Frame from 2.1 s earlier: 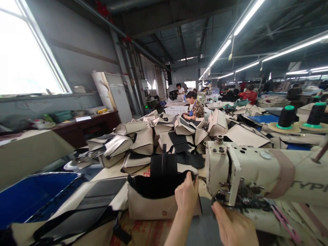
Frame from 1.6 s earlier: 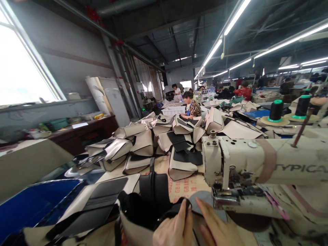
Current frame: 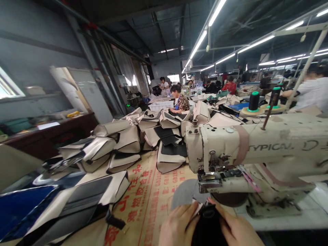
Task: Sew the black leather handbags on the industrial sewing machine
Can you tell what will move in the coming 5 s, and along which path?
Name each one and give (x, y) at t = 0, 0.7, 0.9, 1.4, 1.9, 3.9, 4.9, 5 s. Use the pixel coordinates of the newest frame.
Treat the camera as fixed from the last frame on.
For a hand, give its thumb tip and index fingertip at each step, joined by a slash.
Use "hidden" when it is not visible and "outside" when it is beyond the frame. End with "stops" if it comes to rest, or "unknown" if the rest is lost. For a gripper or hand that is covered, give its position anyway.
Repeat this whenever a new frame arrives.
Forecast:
beige and black leather handbag: (208, 229) (207, 230) (207, 232) (213, 231) (210, 231) (189, 209) (191, 216) (193, 216)
left hand: (196, 217)/(201, 206) (195, 226)/(208, 219) (194, 222)/(204, 213) (203, 216)/(203, 206) (194, 224)/(209, 208) unknown
right hand: (223, 223)/(208, 201) (217, 220)/(207, 218) (218, 217)/(207, 211) (217, 214)/(207, 212) (213, 212)/(210, 217) (202, 184)/(196, 189) (202, 189)/(200, 191) (204, 193)/(203, 189)

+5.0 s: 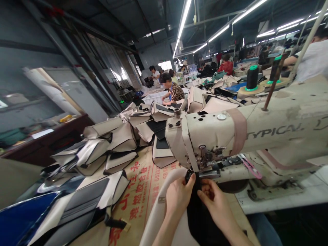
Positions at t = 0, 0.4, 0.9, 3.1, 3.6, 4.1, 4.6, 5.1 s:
beige and black leather handbag: (190, 215) (189, 217) (189, 217) hidden hidden outside outside (195, 231)
right hand: (200, 189)/(200, 183) (198, 185)/(198, 186) (198, 190)/(195, 191) unknown

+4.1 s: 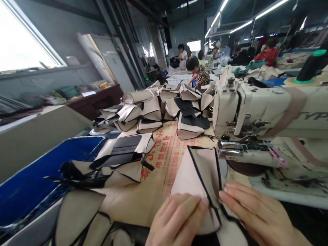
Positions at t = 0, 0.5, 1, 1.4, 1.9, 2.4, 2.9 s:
beige and black leather handbag: (205, 191) (213, 184) (214, 175) (213, 174) (211, 173) stops
left hand: (192, 210)/(206, 198) (205, 166)/(209, 166) (204, 163)/(213, 156) (202, 160)/(212, 159) (206, 161)/(208, 164) (204, 158)/(210, 157) (206, 155)/(210, 158)
right hand: (244, 208)/(223, 200) (219, 168)/(215, 168) (218, 165)/(219, 169) (215, 163)/(213, 160) (219, 163)/(211, 158) (217, 159)/(211, 155) (218, 160)/(210, 157)

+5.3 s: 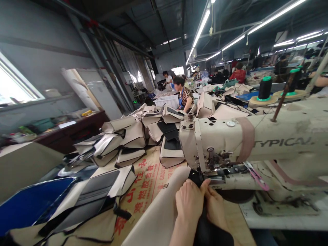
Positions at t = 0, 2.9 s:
beige and black leather handbag: (177, 215) (181, 210)
left hand: (206, 180)/(194, 188) (196, 174)/(192, 188)
right hand: (203, 185)/(198, 188) (261, 197)/(259, 195)

